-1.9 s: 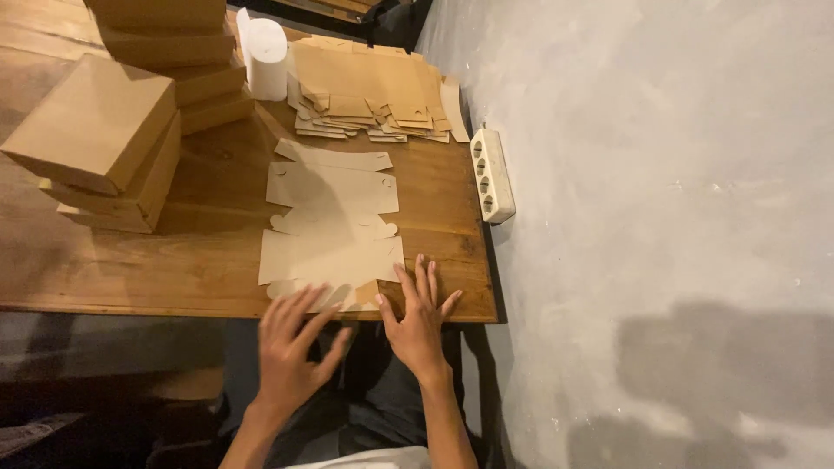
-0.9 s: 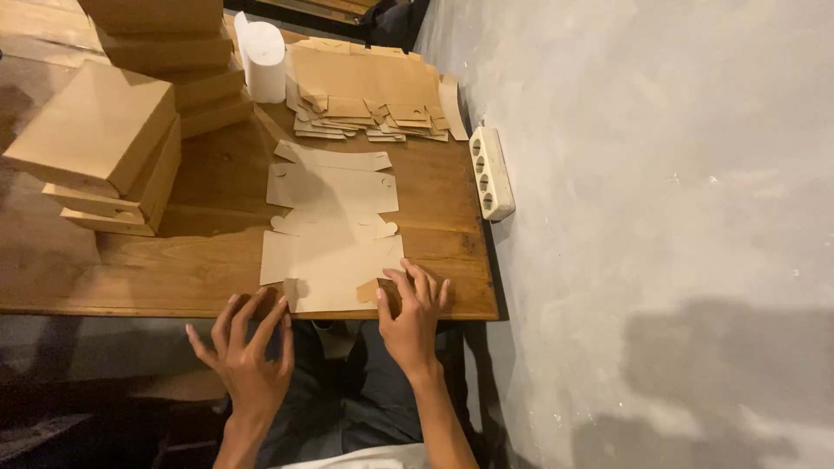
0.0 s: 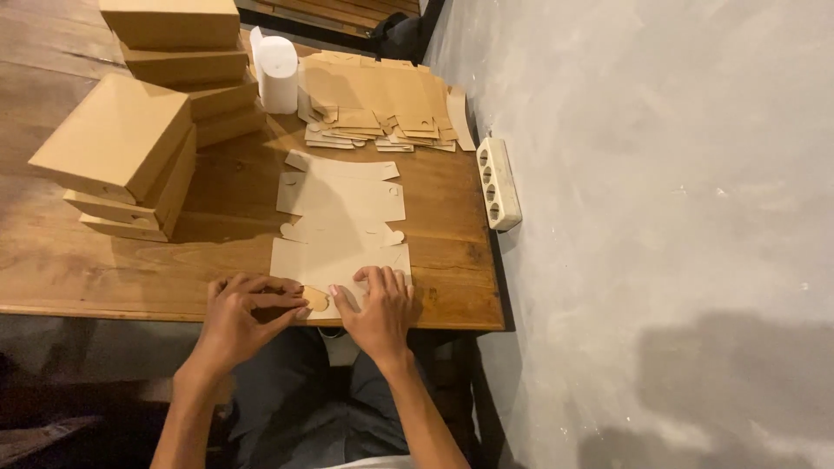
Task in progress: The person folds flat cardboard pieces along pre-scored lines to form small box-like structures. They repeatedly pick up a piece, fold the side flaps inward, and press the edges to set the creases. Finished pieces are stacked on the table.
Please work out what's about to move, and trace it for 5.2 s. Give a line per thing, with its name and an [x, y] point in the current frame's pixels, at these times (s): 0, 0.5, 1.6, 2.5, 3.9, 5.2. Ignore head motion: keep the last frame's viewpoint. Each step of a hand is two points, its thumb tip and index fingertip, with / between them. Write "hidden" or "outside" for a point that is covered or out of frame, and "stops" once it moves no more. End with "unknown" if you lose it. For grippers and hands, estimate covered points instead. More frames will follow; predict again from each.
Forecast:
left hand: [300, 308]/[302, 306] [305, 287]/[295, 270] [301, 296]/[297, 266] [299, 305]/[300, 270] [302, 297]/[299, 270] [299, 307]/[302, 278]
right hand: [333, 288]/[356, 282] [333, 288]/[358, 282] [326, 299]/[358, 283] [323, 297]/[357, 283] [331, 295]/[356, 283] [392, 301]/[369, 288]

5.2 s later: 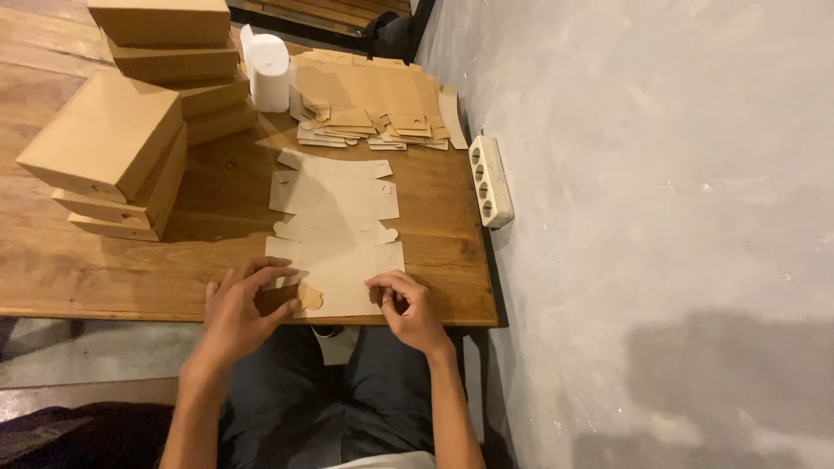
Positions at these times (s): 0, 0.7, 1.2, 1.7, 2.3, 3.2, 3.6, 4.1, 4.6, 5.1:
left hand: [293, 306]/[295, 277] [291, 302]/[293, 291] [302, 273]/[298, 264] [361, 300]/[365, 269] stops
right hand: [386, 299]/[363, 286] [385, 286]/[390, 281] [361, 283]/[370, 273] [371, 275]/[368, 267] [372, 260]/[383, 245] [376, 256]/[387, 240] [371, 278]/[387, 260] [370, 254]/[392, 239] [371, 278]/[388, 259] [372, 254]/[387, 238]

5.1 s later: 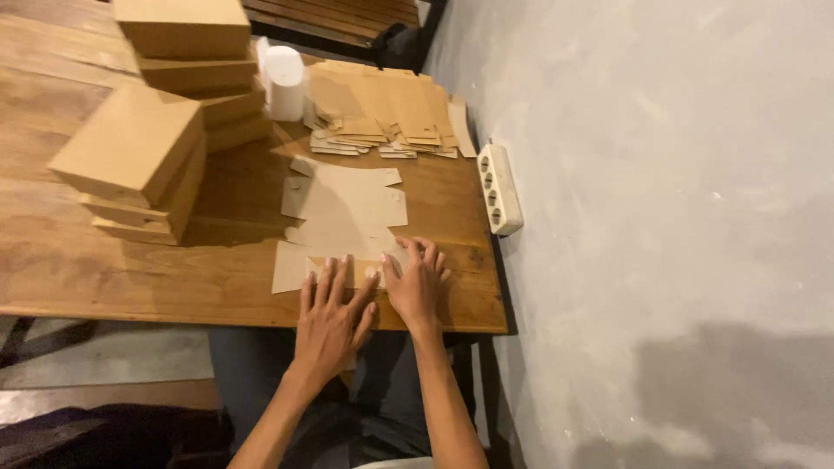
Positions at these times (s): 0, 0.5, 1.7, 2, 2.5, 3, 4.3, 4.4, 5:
left hand: [373, 305]/[378, 277] [372, 305]/[378, 276] [373, 306]/[376, 276] [374, 309]/[366, 263] [338, 299]/[329, 250] [312, 281]/[324, 271] [302, 267]/[308, 240] [302, 275]/[312, 243] [305, 265]/[309, 236]
right hand: [383, 260]/[398, 244] [383, 285]/[387, 269] [385, 271]/[397, 243] [388, 262]/[389, 237] [334, 266]/[350, 263] [330, 274]/[353, 262] stops

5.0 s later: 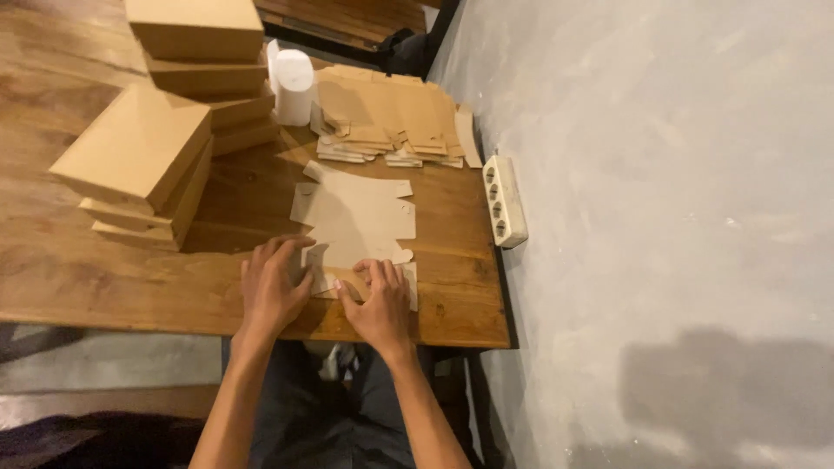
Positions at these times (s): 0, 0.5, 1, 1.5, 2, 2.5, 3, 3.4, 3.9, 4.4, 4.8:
left hand: [307, 274]/[313, 245] [308, 290]/[315, 256] [310, 290]/[317, 254] [310, 271]/[315, 247] [311, 286]/[314, 253] [310, 291]/[320, 258] [316, 274]/[316, 259] [328, 280]/[320, 256] [307, 289]/[327, 275] [322, 291]/[323, 255] [339, 315]/[345, 294]
right hand: [338, 286]/[356, 273] [344, 282]/[355, 275] [345, 281]/[354, 273] [347, 282]/[354, 273] [346, 281]/[353, 273] [351, 282]/[355, 273] [352, 278]/[354, 276] [361, 276]/[359, 275] [414, 297]/[413, 281] [402, 305]/[392, 306] [407, 313]/[390, 312]

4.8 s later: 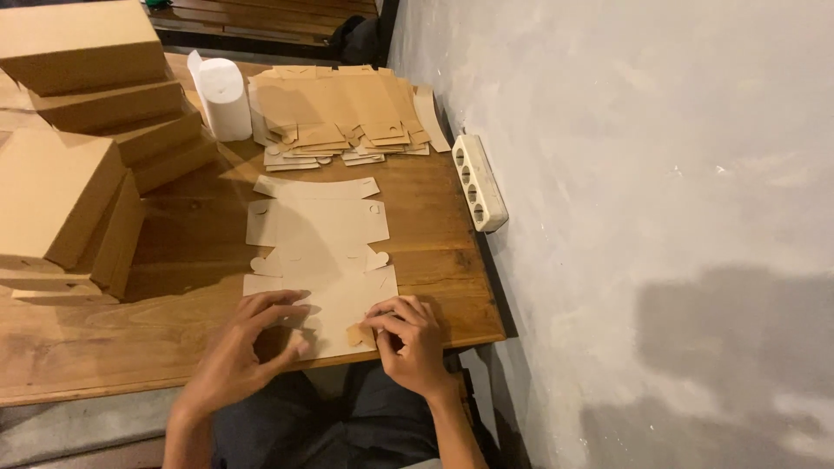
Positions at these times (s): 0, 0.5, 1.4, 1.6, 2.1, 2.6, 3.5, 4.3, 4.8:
flat die-cut cardboard box blank: [321, 264] [323, 267] [320, 284] [328, 293] [344, 280] [318, 292] stops
left hand: [305, 342]/[310, 317] [297, 338]/[298, 332] [405, 367]/[397, 354] [395, 348]/[395, 327] [366, 323]/[367, 284] [370, 338]/[358, 308] [316, 271]/[295, 224] [342, 317]/[335, 264] [350, 326]/[332, 263]
right hand: [380, 327]/[361, 330] [386, 328]/[387, 326] [408, 320]/[414, 331] [431, 296]/[432, 304] [443, 260]/[440, 267] [361, 251]/[354, 256] [342, 315]/[336, 293] [346, 306]/[347, 289] [375, 303]/[397, 270]

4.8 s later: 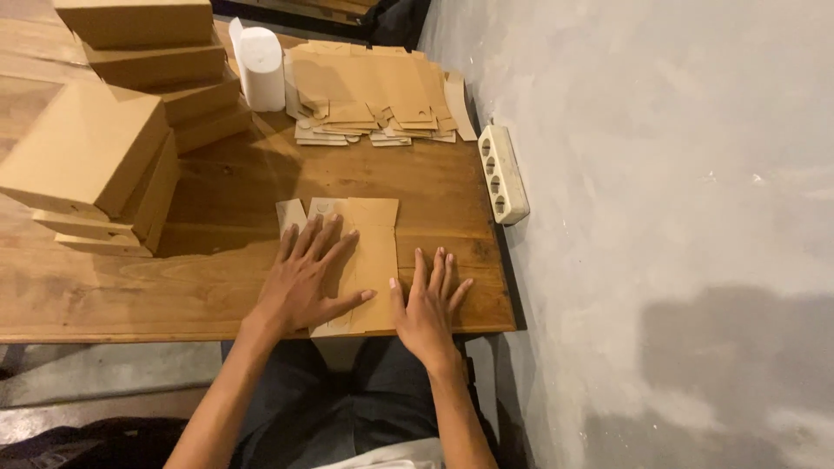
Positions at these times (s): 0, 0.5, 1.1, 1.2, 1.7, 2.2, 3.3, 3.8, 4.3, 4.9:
flat die-cut cardboard box blank: [341, 266] [344, 265] [344, 265] [343, 265] [344, 265] [342, 267] [344, 268] [344, 268] [345, 268] [377, 267]
left hand: [369, 298]/[355, 237] [372, 300]/[359, 238] [371, 299]/[357, 238] [371, 297]/[357, 238] [373, 299]/[359, 238] [372, 300]/[357, 239] [351, 276]/[332, 230] [349, 275]/[326, 234] [343, 273]/[323, 230] [430, 251]/[435, 250]
right hand: [395, 279]/[417, 250] [391, 222]/[420, 199] [395, 287]/[419, 255] [395, 278]/[420, 247] [391, 225]/[421, 197] [395, 281]/[420, 248] [394, 279]/[413, 249] [395, 235]/[417, 208] [393, 284]/[418, 237] [524, 304]/[509, 280]

